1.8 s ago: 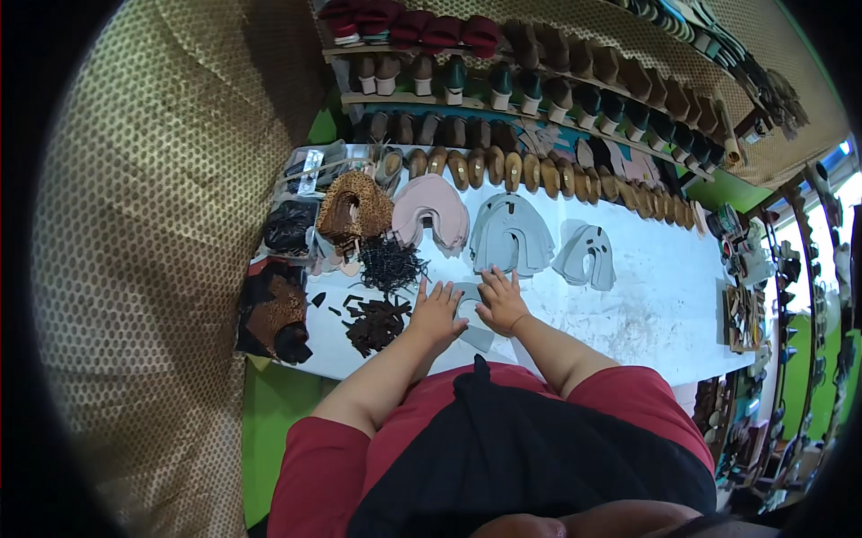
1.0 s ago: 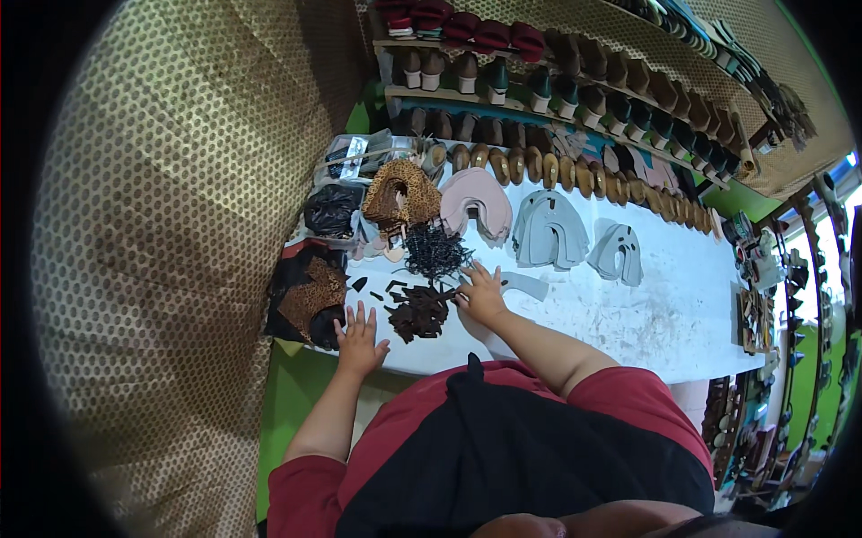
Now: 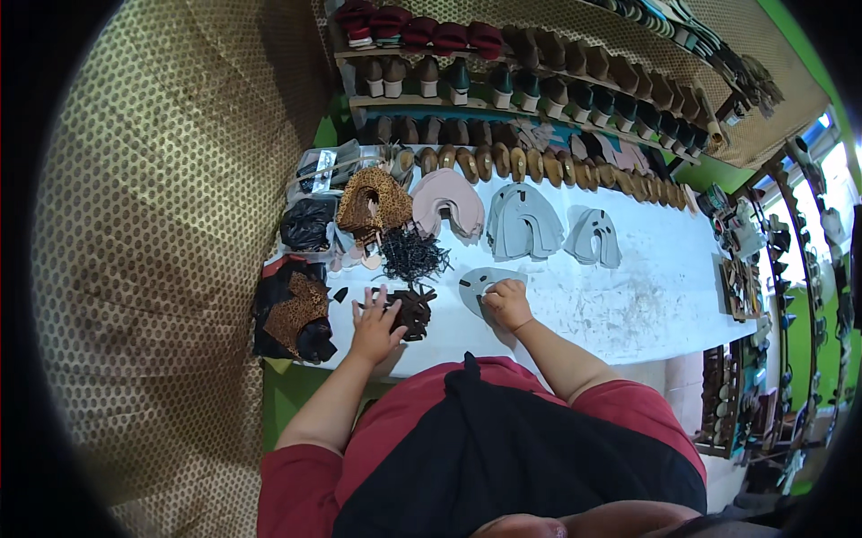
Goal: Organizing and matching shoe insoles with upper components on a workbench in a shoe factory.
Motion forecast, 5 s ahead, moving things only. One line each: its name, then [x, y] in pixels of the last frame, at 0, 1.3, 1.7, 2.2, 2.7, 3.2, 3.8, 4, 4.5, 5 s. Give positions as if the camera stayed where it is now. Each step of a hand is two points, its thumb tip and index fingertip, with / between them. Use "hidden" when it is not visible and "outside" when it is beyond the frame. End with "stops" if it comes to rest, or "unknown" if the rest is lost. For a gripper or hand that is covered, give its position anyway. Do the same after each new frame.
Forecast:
left hand: [405, 331]/[400, 303] [468, 330]/[468, 306] [467, 332]/[468, 307] [466, 321]/[459, 293] [467, 299]/[456, 287] [466, 298]/[459, 291] [465, 303]/[463, 300] stops

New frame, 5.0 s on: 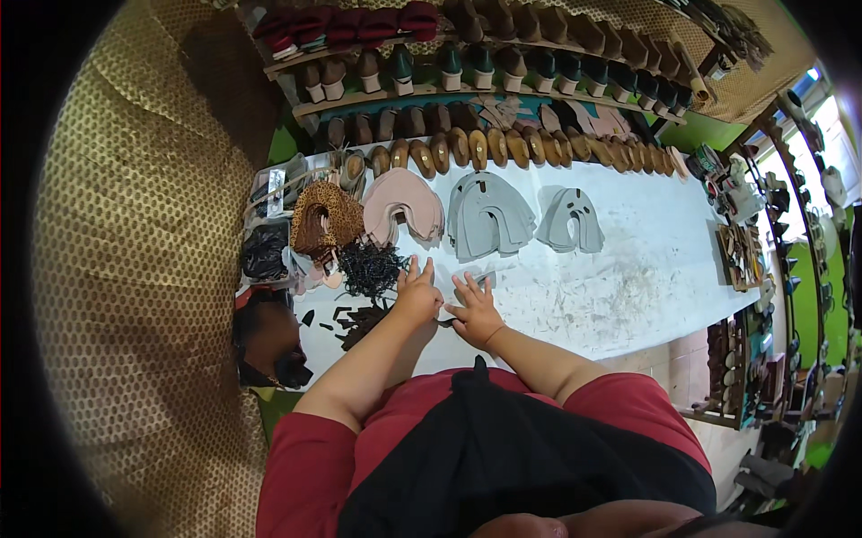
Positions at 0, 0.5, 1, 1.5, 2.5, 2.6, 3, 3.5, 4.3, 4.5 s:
left hand: [437, 306]/[438, 303] [440, 304]/[439, 302] [438, 304]/[436, 303] [438, 306]/[436, 302] [434, 309]/[429, 302] [434, 303]/[427, 298] [428, 300]/[422, 289] [452, 322]/[446, 285] [355, 366]/[328, 336] [361, 371]/[330, 336]
right hand: [456, 323]/[447, 310] [454, 324]/[449, 310] [454, 324]/[448, 310] [453, 324]/[447, 309] [454, 317]/[453, 289] [454, 314]/[455, 286] [454, 315]/[447, 301] [459, 309]/[457, 288] [449, 328]/[445, 295] [445, 327]/[445, 296]

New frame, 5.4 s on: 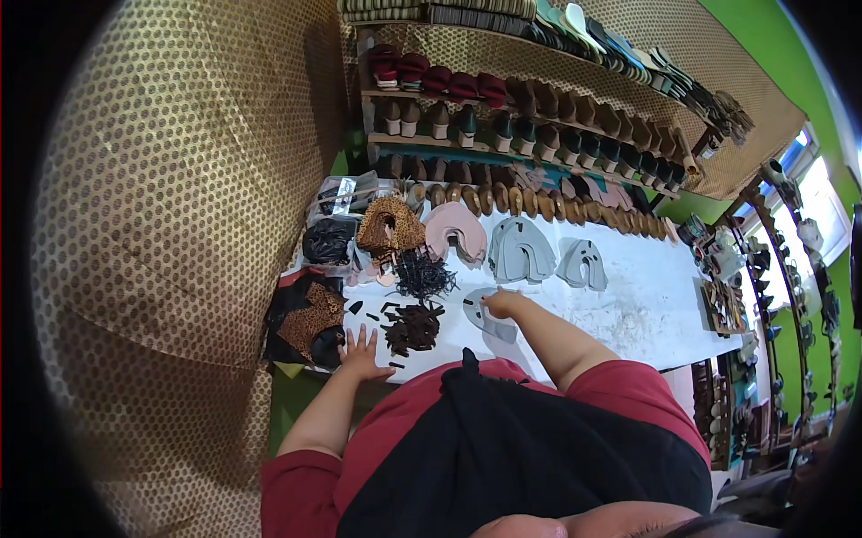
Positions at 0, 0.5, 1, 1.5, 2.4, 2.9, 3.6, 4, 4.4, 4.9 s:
grey U-shaped shoe upper: [478, 307] [478, 307] [478, 307] [478, 307] [478, 307] [480, 306] [507, 299] [585, 258] stops
right hand: [494, 311]/[478, 300] [488, 322]/[480, 315] [488, 321]/[475, 301] [480, 334]/[474, 306] [476, 319]/[477, 298] [472, 320]/[467, 299] [501, 304]/[493, 283] [584, 264]/[584, 259] [591, 244]/[595, 235] [519, 249]/[520, 228]

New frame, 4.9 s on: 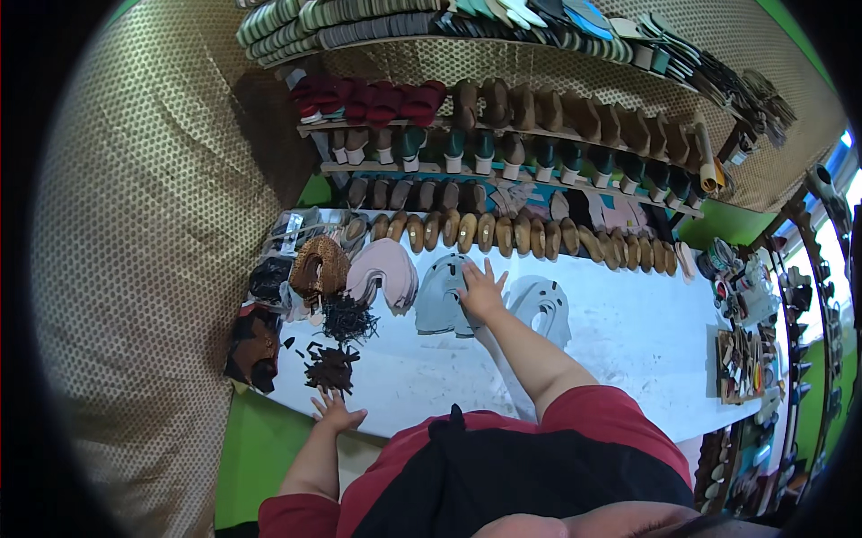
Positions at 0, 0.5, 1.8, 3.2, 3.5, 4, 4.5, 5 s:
grey U-shaped shoe upper: [451, 280] [447, 282] [406, 371] [392, 367] stops
small dark brown strip: hidden hidden hidden hidden hidden hidden [327, 340] [411, 340]
left hand: [369, 415]/[331, 387] [369, 414]/[332, 386] [373, 410]/[336, 383] [327, 410]/[310, 371] unknown
right hand: [462, 291]/[466, 265] [460, 283]/[458, 273] [412, 396]/[398, 372] [323, 350]/[327, 345] [334, 335]/[336, 333] [325, 343]/[324, 342] [330, 341]/[330, 337] [414, 345]/[414, 340]

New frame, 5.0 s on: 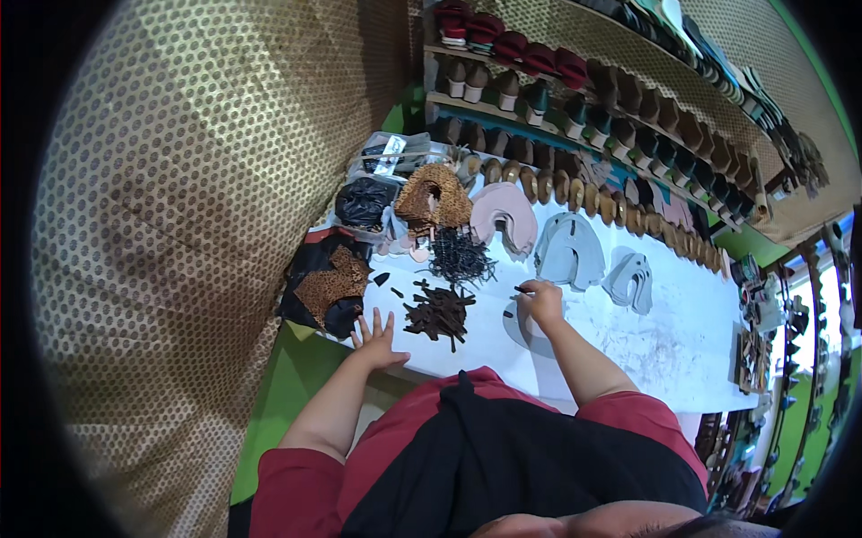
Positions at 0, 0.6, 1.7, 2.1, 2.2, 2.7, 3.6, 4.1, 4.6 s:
small dark brown strip: [520, 289] [528, 310] [531, 307] hidden hidden hidden hidden hidden hidden
left hand: [410, 361]/[389, 312] [424, 337]/[414, 309] [505, 331]/[495, 318] [515, 316]/[509, 317] [513, 316]/[508, 316] [514, 317]/[511, 314] [512, 317]/[510, 318] [507, 318]/[504, 320] [503, 322]/[502, 323]
right hand: [523, 295]/[524, 289] [528, 311]/[524, 308] [529, 330]/[519, 313] [527, 331]/[516, 315] [528, 331]/[516, 315] [531, 332]/[522, 320] [536, 331]/[522, 313] unknown

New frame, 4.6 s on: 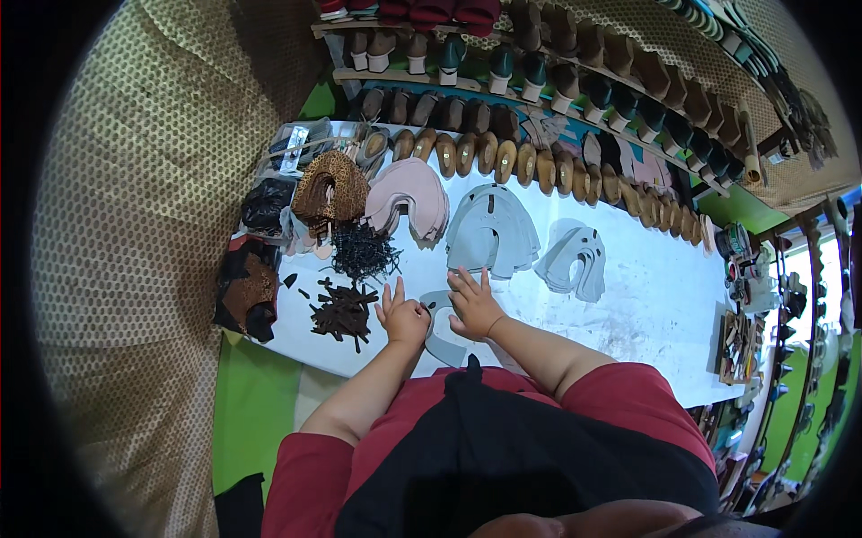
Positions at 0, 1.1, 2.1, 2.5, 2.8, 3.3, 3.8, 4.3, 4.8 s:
small dark brown strip: hidden hidden [336, 282] [437, 300] [437, 319] [433, 319] [429, 321] hidden hidden
left hand: [423, 312]/[421, 313] [424, 339]/[422, 299] [324, 329]/[309, 300] [319, 329]/[306, 301] unknown
right hand: [453, 318]/[452, 296] [453, 310]/[455, 278] [344, 279]/[342, 277] [431, 299]/[434, 296] [438, 322]/[441, 321] [435, 320]/[440, 320] [435, 355]/[434, 323] [428, 350]/[429, 322] [426, 347]/[428, 324]

